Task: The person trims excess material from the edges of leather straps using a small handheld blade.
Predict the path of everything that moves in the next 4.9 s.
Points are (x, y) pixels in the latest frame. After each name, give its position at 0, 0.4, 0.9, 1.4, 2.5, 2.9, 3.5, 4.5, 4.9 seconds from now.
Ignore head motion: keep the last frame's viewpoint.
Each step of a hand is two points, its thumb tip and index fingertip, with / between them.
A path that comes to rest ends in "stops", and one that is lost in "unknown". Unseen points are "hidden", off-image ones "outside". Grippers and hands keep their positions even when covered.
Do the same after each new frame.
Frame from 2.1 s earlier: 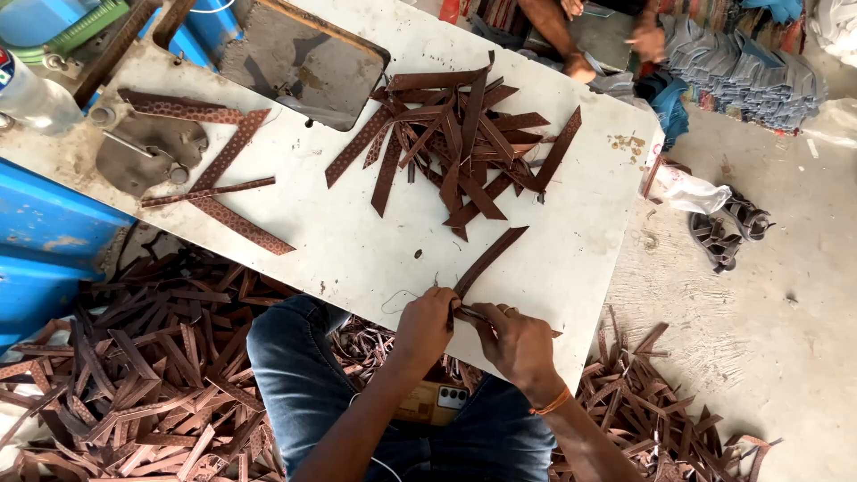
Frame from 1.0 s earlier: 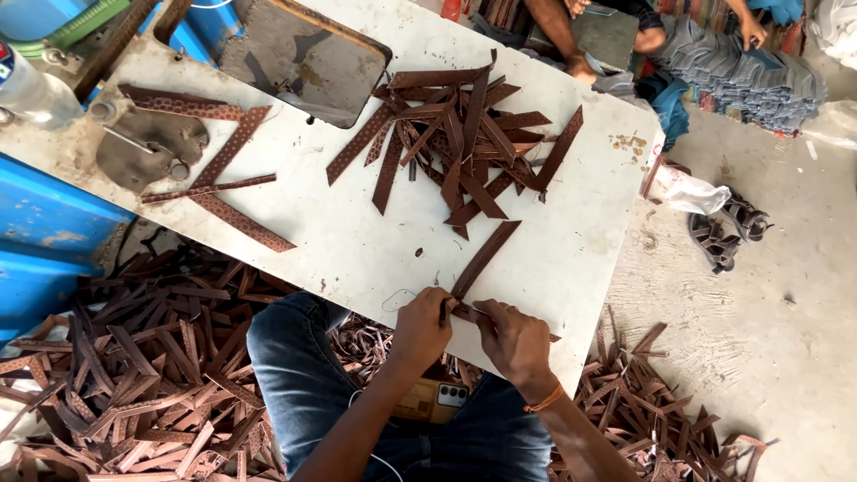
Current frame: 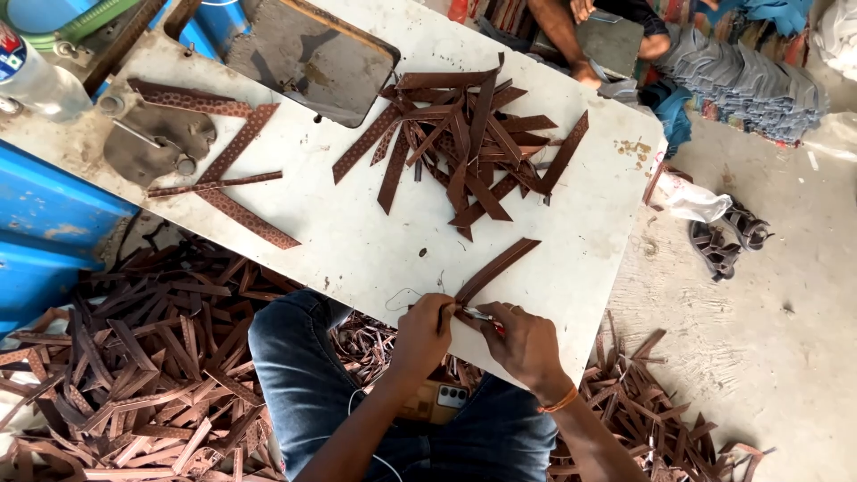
small metal snips with red handle: (483, 317) (475, 312) (481, 312) (477, 310) (468, 310) (472, 310) (470, 315) (471, 318) (513, 340)
V-shaped brown leather strap: (471, 289) (470, 287) (470, 287) (469, 286) (465, 286) (465, 289) (463, 291) (460, 289) (503, 304)
left hand: (451, 305)/(450, 302) (453, 307)/(452, 304) (448, 303)/(447, 302) (450, 312)/(451, 305) (443, 312)/(443, 298) (438, 303)/(440, 301) (434, 299)/(437, 302) (420, 303)/(430, 308) (298, 321)/(318, 329)
right hand: (482, 322)/(480, 308) (479, 316)/(479, 310) (475, 316)/(478, 306) (475, 315)/(479, 307) (471, 315)/(477, 311) (471, 316)/(477, 302) (471, 321)/(477, 311) (459, 326)/(479, 303) (494, 341)/(502, 319)

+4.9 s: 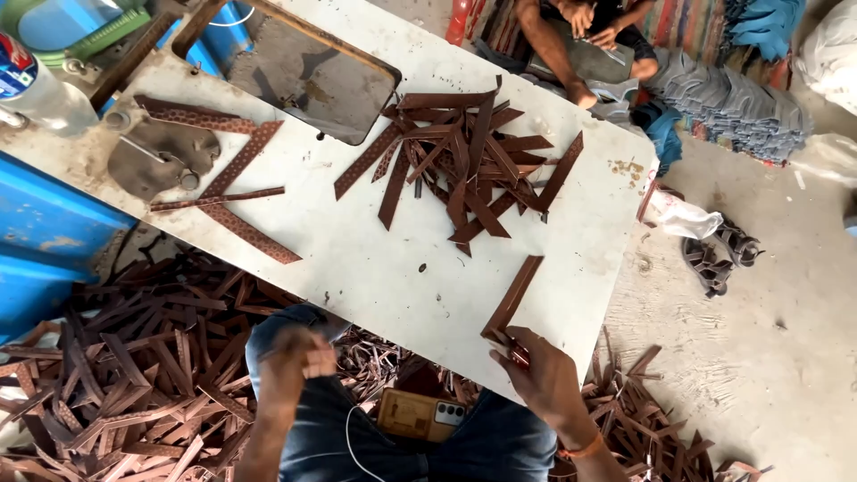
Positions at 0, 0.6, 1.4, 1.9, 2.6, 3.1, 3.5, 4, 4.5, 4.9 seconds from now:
small metal snips with red handle: (513, 351) (537, 226) (526, 327) (478, 342) (488, 312) (483, 326) (482, 328) (461, 321) (461, 320) (471, 326)
V-shaped brown leather strap: (553, 186) (558, 183) (487, 333) (431, 290) (444, 290) (450, 289) stops
left hand: (301, 334)/(321, 342) (386, 355)/(392, 347) (483, 341)/(488, 315) (424, 310)/(425, 307) (452, 322)/(442, 309) (439, 321)/(439, 307) (441, 335)/(442, 311) (440, 330)/(443, 309) (443, 332)/(443, 312) (440, 324)/(441, 309)
right hand: (494, 352)/(501, 330) (536, 235)/(546, 204) (509, 328)/(506, 303) (467, 344)/(476, 324) (474, 316)/(483, 312) (466, 332)/(480, 320) (467, 325)/(475, 306) (465, 326)/(467, 320) stops

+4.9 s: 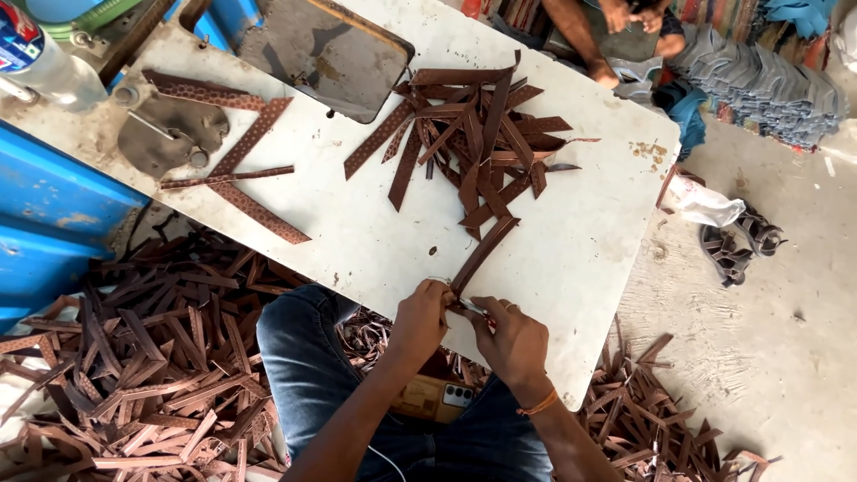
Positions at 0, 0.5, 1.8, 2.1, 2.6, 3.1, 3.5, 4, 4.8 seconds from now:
small metal snips with red handle: (477, 313) (472, 305) (468, 308) (471, 312) (463, 309) (464, 310) (463, 310) (476, 318) (496, 177)
left hand: (445, 311)/(446, 295) (448, 308)/(445, 301) (444, 315)/(443, 299) (446, 303)/(449, 300) (442, 326)/(435, 299) (426, 295)/(430, 296) (426, 295)/(430, 294) (333, 293)/(345, 300) (425, 354)/(427, 352)
right hand: (472, 312)/(477, 302) (475, 307)/(474, 300) (468, 312)/(471, 305) (472, 315)/(468, 304) (462, 312)/(466, 303) (460, 315)/(465, 299) (456, 315)/(462, 304) (460, 328)/(476, 295) (488, 185)/(496, 174)

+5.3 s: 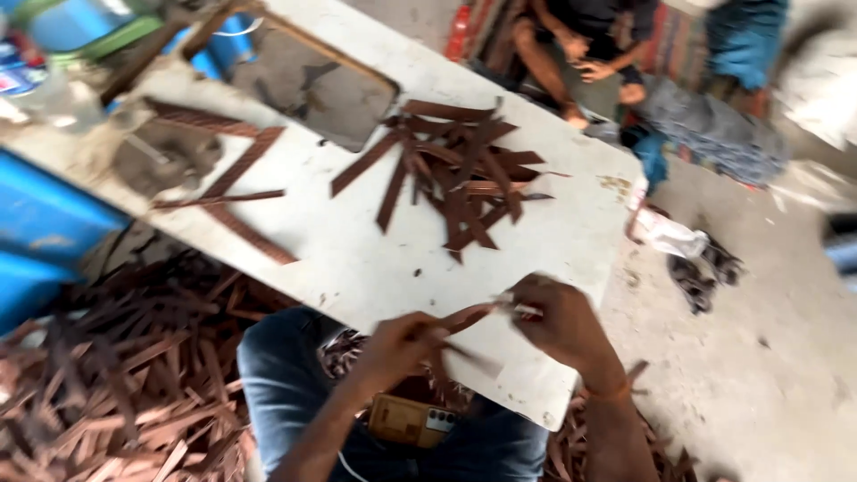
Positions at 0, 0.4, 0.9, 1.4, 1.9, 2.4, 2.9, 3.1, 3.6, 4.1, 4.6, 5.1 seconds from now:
small metal snips with red handle: (518, 307) (471, 353) (490, 321) (466, 334) (468, 327) (484, 321) (479, 234) (480, 271) (495, 351) (614, 331) (491, 337) (489, 328)
V-shaped brown leather strap: (453, 328) (438, 309) (442, 307) (446, 306) (441, 305) (451, 283) hidden hidden hidden hidden hidden hidden
V-shaped brown leather strap: hidden hidden hidden hidden hidden hidden (463, 222) (448, 235) (417, 298) (446, 310) (435, 313) (439, 314)
left hand: (436, 326)/(436, 324) (421, 317)/(411, 309) (439, 329)/(435, 317) (432, 330)/(433, 315) (423, 315)/(424, 314) (307, 355)/(319, 353) (407, 374)/(411, 372) (409, 352)/(415, 353) (418, 302)/(433, 290) (427, 322)/(473, 317) (434, 339)/(436, 325) (436, 340)/(428, 324)
right hand: (505, 323)/(495, 305) (467, 355)/(471, 337) (482, 321)/(487, 303) (443, 334)/(448, 338) (453, 328)/(469, 311) (470, 318)/(471, 311) (466, 236)/(482, 224) (467, 280)/(478, 272) (475, 363)/(482, 342) (589, 317)/(583, 318) (478, 340)/(491, 332) (478, 329)/(479, 327)

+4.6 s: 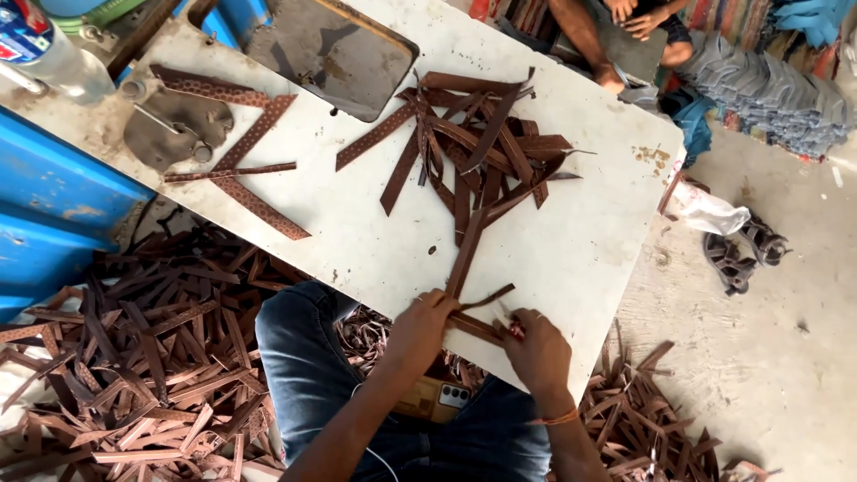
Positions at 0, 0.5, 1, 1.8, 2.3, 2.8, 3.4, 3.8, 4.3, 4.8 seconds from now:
small metal snips with red handle: (512, 323) (510, 313) (489, 327) (520, 335) (484, 319) (489, 323) (482, 312) (483, 317) (485, 320) (479, 315)
V-shaped brown leather strap: (455, 295) (459, 296) (485, 299) (471, 293) stops
left hand: (453, 321)/(455, 307) (454, 322)/(448, 305) (471, 339)/(471, 312) (464, 304)/(461, 302) (461, 333)/(461, 307) (452, 309)/(454, 305) (453, 304)/(453, 305) (455, 307)/(455, 304) (454, 314)/(453, 307) (457, 335)/(456, 311)
right hand: (498, 325)/(512, 317) (498, 314)/(500, 312) (472, 329)/(477, 321) (499, 317)/(512, 298) (483, 320)/(481, 311) (487, 319)/(487, 308) (484, 310)/(482, 302) (484, 320)/(485, 307) (481, 323)/(481, 307) (481, 320)/(477, 305)

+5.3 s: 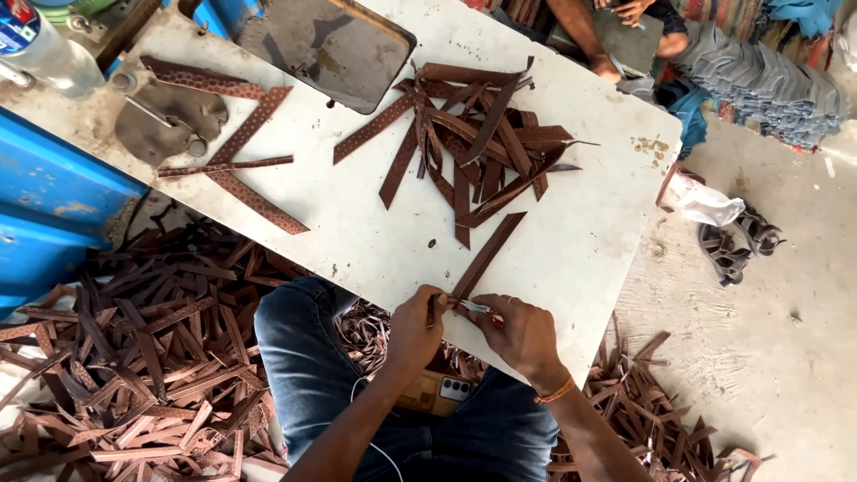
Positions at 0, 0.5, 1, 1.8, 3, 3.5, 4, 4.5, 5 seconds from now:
small metal snips with red handle: (479, 309) (465, 306) (469, 323) (457, 303) (444, 339) (498, 268) (547, 204) (596, 311) (514, 338)
V-shaped brown leather strap: (466, 285) (465, 283) (465, 292) (450, 281) (443, 307) (385, 292) hidden hidden hidden
V-shaped brown leather strap: (493, 205) (493, 205) (493, 205) (493, 205) (493, 205) (493, 205) (537, 181) (512, 314) (475, 277)
left hand: (445, 298)/(442, 296) (438, 290)/(441, 294) (424, 302)/(432, 304) (422, 291)/(420, 295) (410, 324)/(417, 324) (405, 346)/(403, 326) (426, 352)/(430, 349) (494, 319)/(503, 323) (464, 288)/(452, 262)
right hand: (473, 314)/(477, 300) (470, 308)/(472, 301) (456, 326)/(468, 316) (450, 308)/(460, 295) (441, 346)/(446, 327) (388, 374)/(386, 332) (541, 200)/(558, 196) (585, 300)/(570, 315) (500, 329)/(503, 344)

